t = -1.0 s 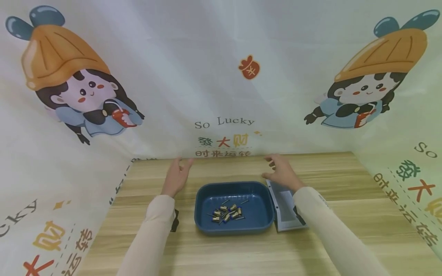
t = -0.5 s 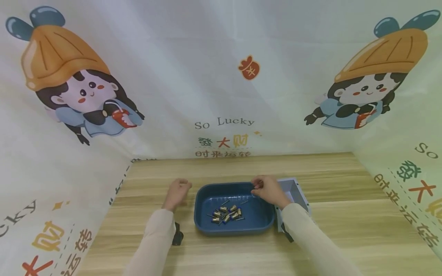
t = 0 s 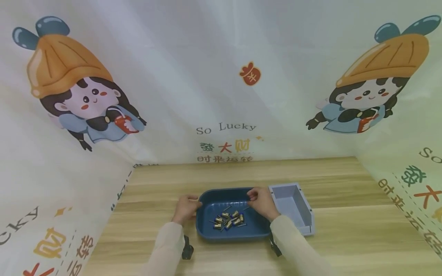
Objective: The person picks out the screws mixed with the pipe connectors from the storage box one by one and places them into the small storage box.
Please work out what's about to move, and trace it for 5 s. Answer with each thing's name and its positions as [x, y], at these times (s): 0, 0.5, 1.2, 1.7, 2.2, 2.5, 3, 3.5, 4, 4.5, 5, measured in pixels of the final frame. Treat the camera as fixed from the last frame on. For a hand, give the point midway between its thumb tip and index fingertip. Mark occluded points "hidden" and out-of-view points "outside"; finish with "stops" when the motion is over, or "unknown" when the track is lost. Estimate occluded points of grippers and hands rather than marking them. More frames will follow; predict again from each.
thin dark metal screw: [245, 209] [245, 209] [245, 209] [245, 209] [244, 208] [244, 209] [242, 207] [243, 202] [264, 197] [280, 197] [284, 203]
right hand: [241, 196] [243, 200] [243, 203] [242, 205] [241, 204] [241, 205] [239, 202] [241, 198] [260, 193] [275, 194] [277, 198]

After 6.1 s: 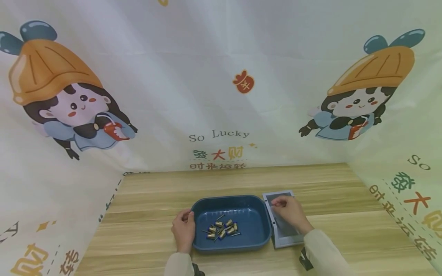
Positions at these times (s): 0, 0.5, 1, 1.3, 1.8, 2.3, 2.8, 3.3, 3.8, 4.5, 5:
thin dark metal screw: [235, 235] [235, 235] [235, 235] [235, 235] [235, 235] [235, 235] [235, 235] [234, 234] [233, 231] [228, 221] [235, 212]
right hand: [264, 201] [250, 201] [238, 208] [233, 213] [232, 223] [232, 226] [232, 226] [232, 226] [229, 224] [224, 215] [230, 207]

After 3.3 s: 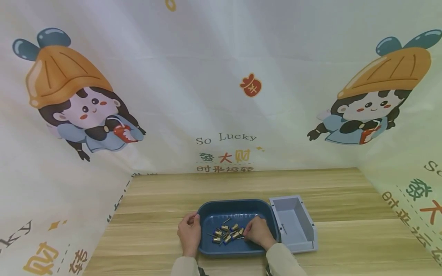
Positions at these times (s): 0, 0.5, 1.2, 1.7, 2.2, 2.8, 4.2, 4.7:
thin dark metal screw: [240, 238] [239, 235] [234, 224] [241, 215] [252, 208] [263, 202] [280, 206] [282, 211]
right hand: [238, 230] [235, 228] [230, 218] [236, 211] [248, 206] [258, 201] [274, 205] [275, 207]

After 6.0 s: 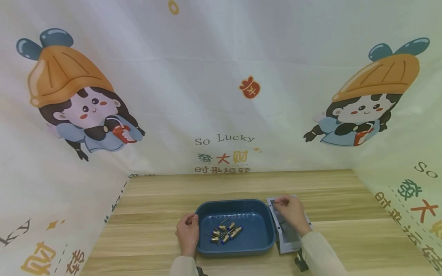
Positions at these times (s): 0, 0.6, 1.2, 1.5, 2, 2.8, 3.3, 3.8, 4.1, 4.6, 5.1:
right hand: [266, 199] [249, 201] [237, 210] [231, 214] [228, 216] [228, 220] [226, 221] stops

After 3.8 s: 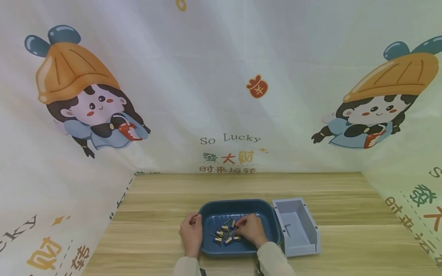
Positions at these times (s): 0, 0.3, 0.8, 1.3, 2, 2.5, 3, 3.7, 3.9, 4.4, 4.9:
thin dark metal screw: [233, 232] [233, 232] [231, 232] [231, 231] [233, 227] [235, 224] [245, 215] [263, 208] [271, 207] [283, 208] [286, 211]
right hand: [230, 223] [230, 224] [231, 225] [232, 225] [232, 220] [232, 216] [241, 210] [257, 205] [264, 204] [276, 204] [277, 206]

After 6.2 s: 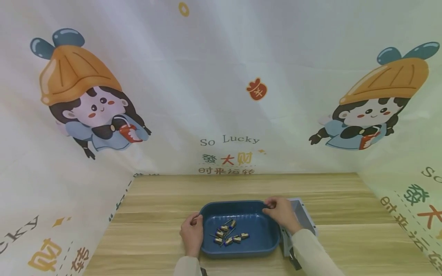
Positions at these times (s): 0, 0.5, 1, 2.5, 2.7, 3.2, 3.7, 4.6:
thin dark metal screw: [229, 222] [229, 222] [229, 222] [229, 222] [229, 222] [229, 222] [231, 223] [240, 219]
right hand: [255, 203] [244, 207] [236, 211] [227, 224] [227, 225] [229, 225] [229, 225] [236, 216]

